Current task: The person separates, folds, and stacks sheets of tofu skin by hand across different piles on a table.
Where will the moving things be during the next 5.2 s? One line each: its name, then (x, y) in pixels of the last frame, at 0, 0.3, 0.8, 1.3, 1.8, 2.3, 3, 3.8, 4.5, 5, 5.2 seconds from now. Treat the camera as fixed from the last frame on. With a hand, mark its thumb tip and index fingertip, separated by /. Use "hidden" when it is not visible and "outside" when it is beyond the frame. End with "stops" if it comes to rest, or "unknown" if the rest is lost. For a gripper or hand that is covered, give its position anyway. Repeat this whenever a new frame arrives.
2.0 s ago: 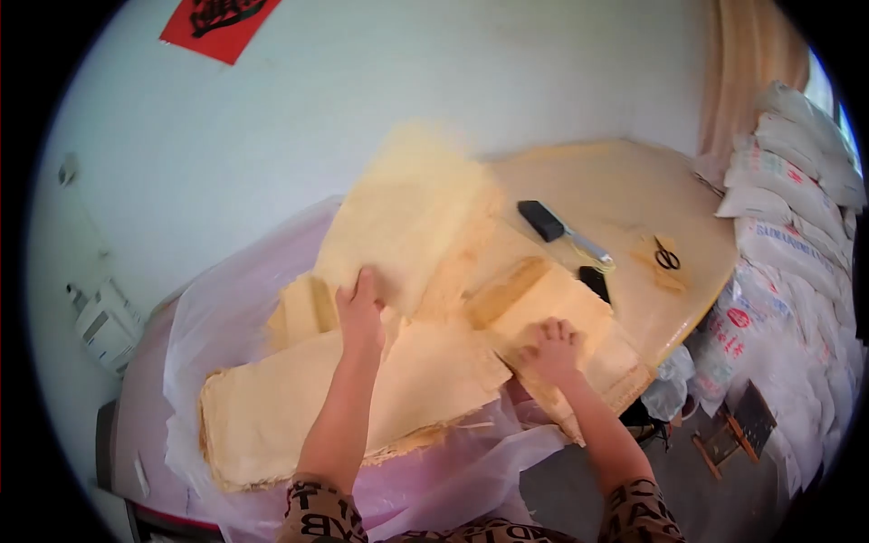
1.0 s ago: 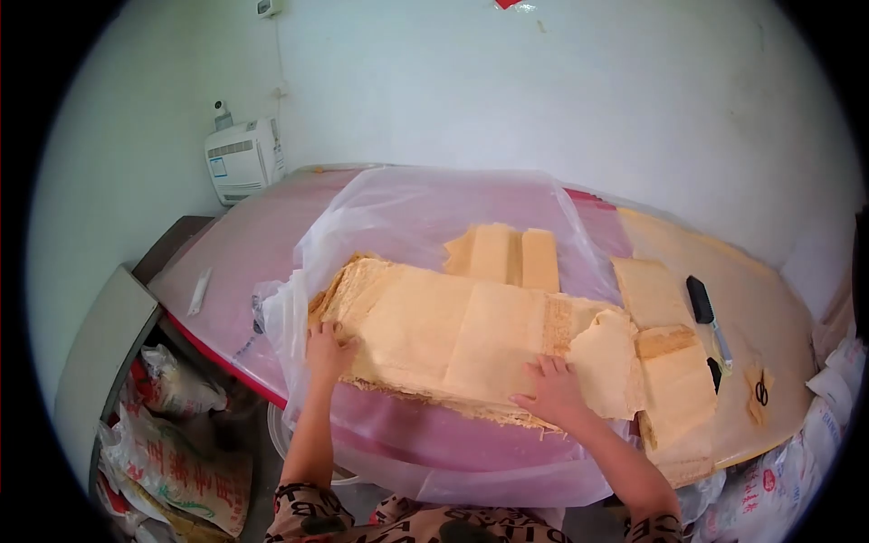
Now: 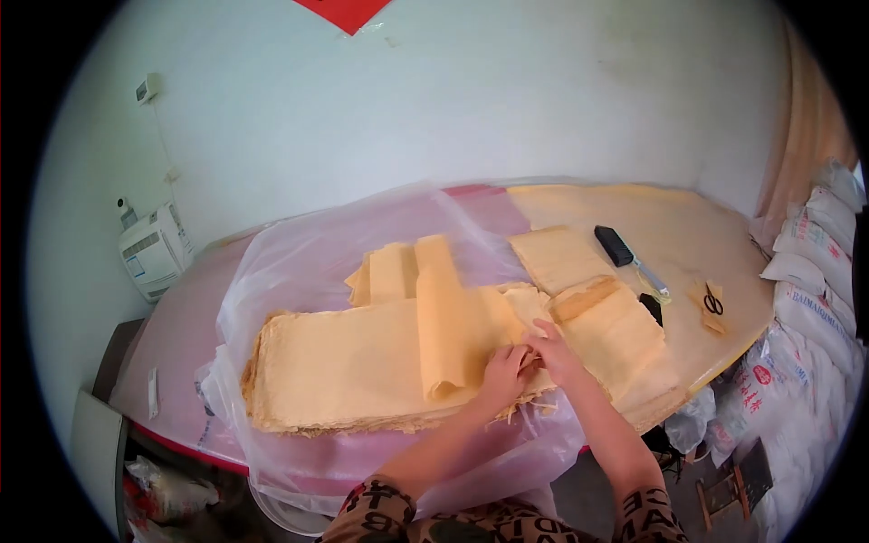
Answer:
long tofu skin sheet: (464, 333) (464, 327) (492, 339) (482, 337) (485, 331) (472, 319) (467, 346) (468, 345) (468, 327) (470, 320) (472, 318)
left hand: (530, 368)/(528, 348) (490, 362)/(494, 335) (477, 376)/(472, 346) (440, 333)/(433, 312) (430, 335)/(435, 325) (453, 247)/(458, 230) (391, 385)/(403, 365) (400, 341)/(400, 314) (397, 342)/(404, 329) (461, 367)/(464, 338) (461, 365)/(462, 331)
right hand: (531, 332)/(529, 324) (522, 344)/(520, 325) (566, 344)/(566, 327) (463, 380)/(465, 347) (478, 398)/(479, 360) (523, 324)/(512, 324) (522, 406)/(512, 372) (539, 376)/(527, 356) (525, 356)/(523, 346) (513, 334)/(522, 322) (523, 333)/(528, 312)

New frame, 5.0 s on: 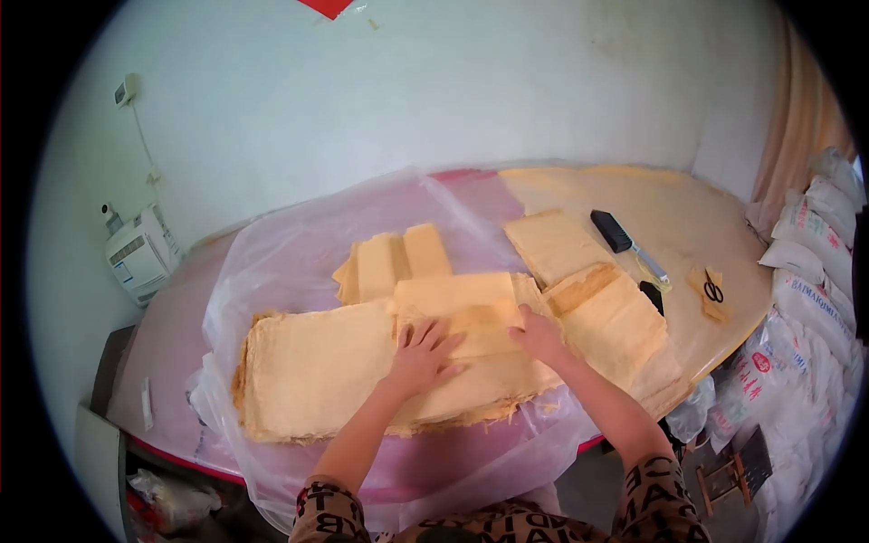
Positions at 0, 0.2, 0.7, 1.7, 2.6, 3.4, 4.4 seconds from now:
long tofu skin sheet: (464, 315) (467, 314) (467, 326) (452, 345) (423, 260) stops
left hand: (458, 368)/(459, 336) (457, 366)/(457, 330) (428, 355)/(431, 343) (430, 357)/(431, 335) (413, 299)/(406, 283) (503, 387)/(503, 349) (585, 353)/(594, 338)
right hand: (511, 329)/(520, 316) (521, 329)/(526, 306) (503, 349)/(501, 325) (467, 360)/(464, 328) (566, 324)/(581, 303) (583, 360)/(599, 339) (615, 329)/(614, 328)

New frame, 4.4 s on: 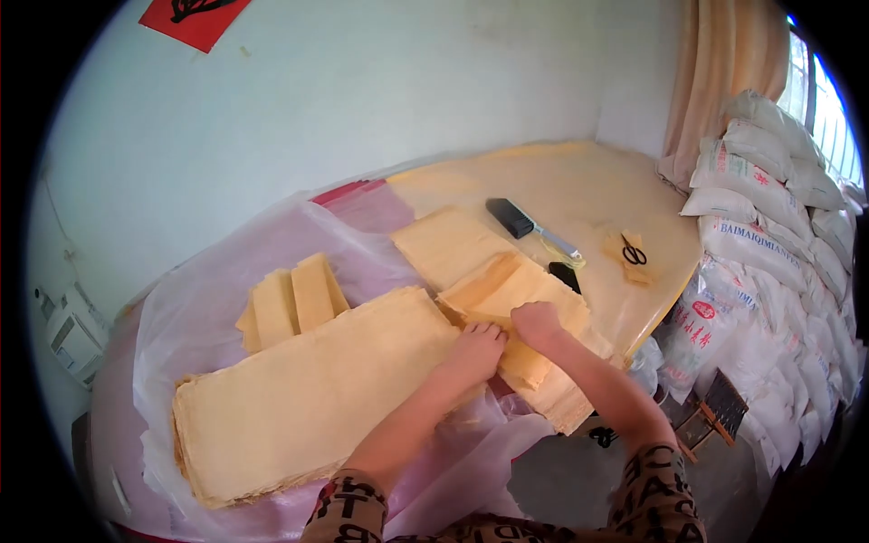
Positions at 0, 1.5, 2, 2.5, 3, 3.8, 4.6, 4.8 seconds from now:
small tofu skin piece with dark edge: (516, 301) (471, 236) (481, 152) (323, 366) (336, 379) stops
long tofu skin sheet: (326, 394) (326, 394) (326, 394) (279, 407) (265, 413) (261, 403) (271, 387) (267, 405)
left hand: (493, 358)/(500, 340) (478, 345)/(478, 312) (489, 353)/(486, 324) (212, 472)/(196, 459) (212, 495)/(191, 472) (212, 439)/(216, 428) (250, 450)/(240, 421) (217, 401)/(213, 382)
right hand: (524, 324)/(523, 323) (508, 156)/(505, 154) (518, 90)/(523, 91) (378, 379)/(366, 373) (380, 412)/(362, 405) (367, 414)/(352, 404) (252, 382)/(254, 382) (236, 404)/(243, 405)

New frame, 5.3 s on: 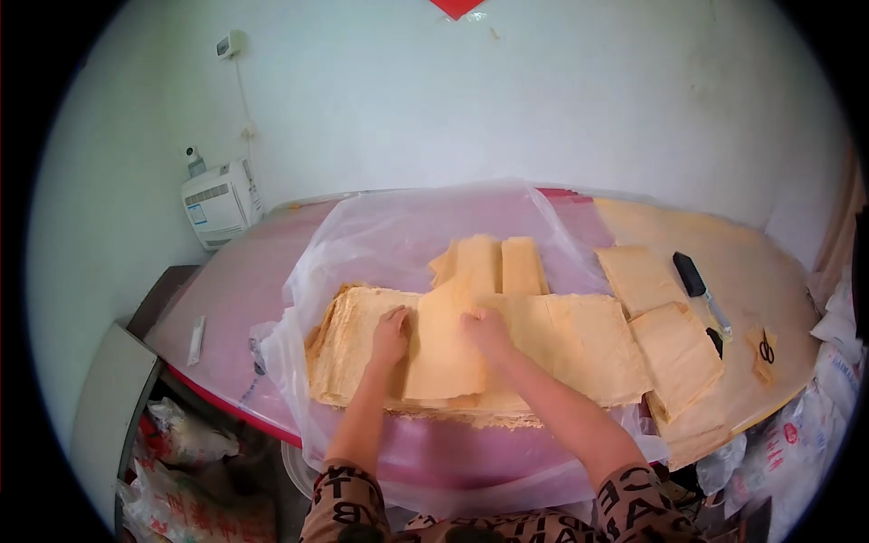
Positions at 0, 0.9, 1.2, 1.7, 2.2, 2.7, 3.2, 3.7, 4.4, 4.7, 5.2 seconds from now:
long tofu skin sheet: (451, 339) (511, 351) (511, 352) (508, 347) (518, 338) (545, 318) (663, 271) (607, 255) (555, 342) (514, 351) (513, 355)
left hand: (399, 325)/(406, 309) (478, 382)/(474, 353) (449, 384)/(440, 365) (464, 372)/(462, 372) (473, 337)/(476, 325) (507, 355)/(506, 327) (534, 370)/(543, 347) (516, 331)/(528, 327) (465, 338)/(468, 307) (420, 363)/(427, 335) (427, 374)/(432, 343)
right hand: (464, 317)/(466, 326) (528, 365)/(522, 339) (497, 391)/(492, 368) (488, 399)/(494, 367) (502, 380)/(514, 355) (560, 327)/(560, 329) (710, 235)/(709, 226) (608, 285)/(610, 284) (536, 379)/(538, 359) (592, 348)/(597, 328) (570, 389)/(574, 366)

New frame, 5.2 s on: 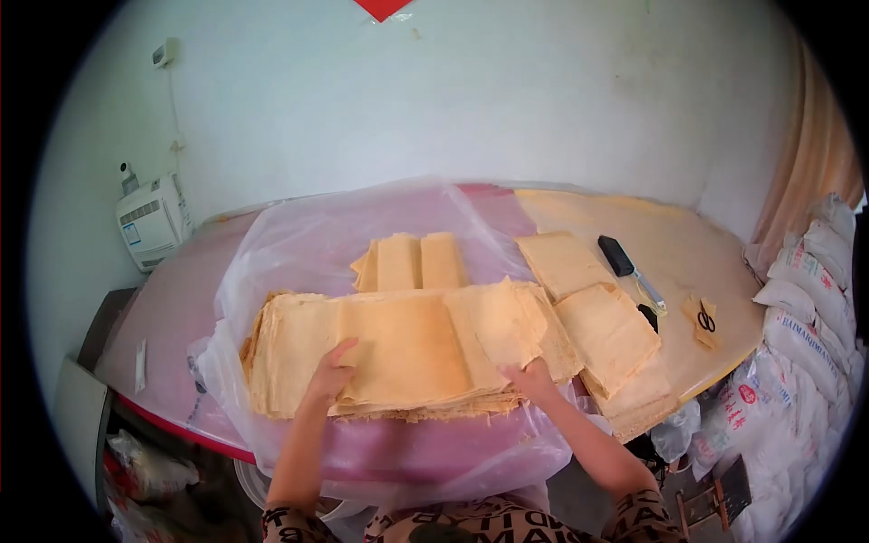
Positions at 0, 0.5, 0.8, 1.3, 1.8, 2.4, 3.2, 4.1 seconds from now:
long tofu skin sheet: (434, 346) (425, 329) (424, 337) (432, 343) (433, 341) (440, 336) (432, 257) (432, 257)
long tofu skin sheet: (299, 350) (299, 350) (299, 350) (299, 350) (299, 350) (299, 350) (299, 350) (270, 382)
left hand: (354, 373)/(356, 342) (400, 368)/(392, 337) (382, 355)/(382, 337) (415, 368)/(407, 339) (453, 357)/(449, 327) (390, 308)/(369, 288) (339, 412)/(329, 367) (274, 400)/(261, 370)
right hand: (497, 374)/(499, 353) (422, 374)/(412, 343) (417, 396)/(409, 357) (463, 364)/(463, 365) (476, 356)/(483, 333) (465, 321)/(468, 322) (406, 398)/(401, 368) (377, 412)/(376, 370)

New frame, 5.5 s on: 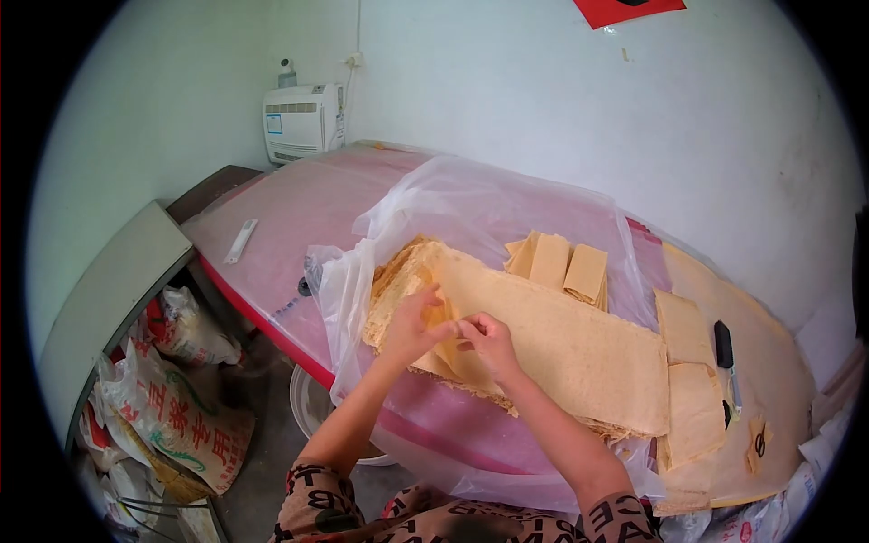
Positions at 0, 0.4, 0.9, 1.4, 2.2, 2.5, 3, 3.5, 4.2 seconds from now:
long tofu skin sheet: (530, 337) (529, 336) (529, 334) (524, 335) (533, 336) (527, 335) (530, 338) (537, 342) (549, 325)
left hand: (448, 326)/(436, 291) (432, 332)/(415, 288) (417, 342)/(402, 299) (398, 326)/(382, 297) (411, 336)/(405, 310) (422, 352)/(421, 340) (437, 362)/(440, 347) (456, 299)/(456, 280) (486, 319)/(483, 297)
right hand: (462, 322)/(459, 327) (440, 337)/(440, 334) (429, 341)/(431, 340) (414, 338)/(419, 337) (436, 326)/(443, 322) (432, 333)/(435, 328) (456, 347)/(457, 341) (460, 344)/(463, 342) (551, 299)/(542, 307)

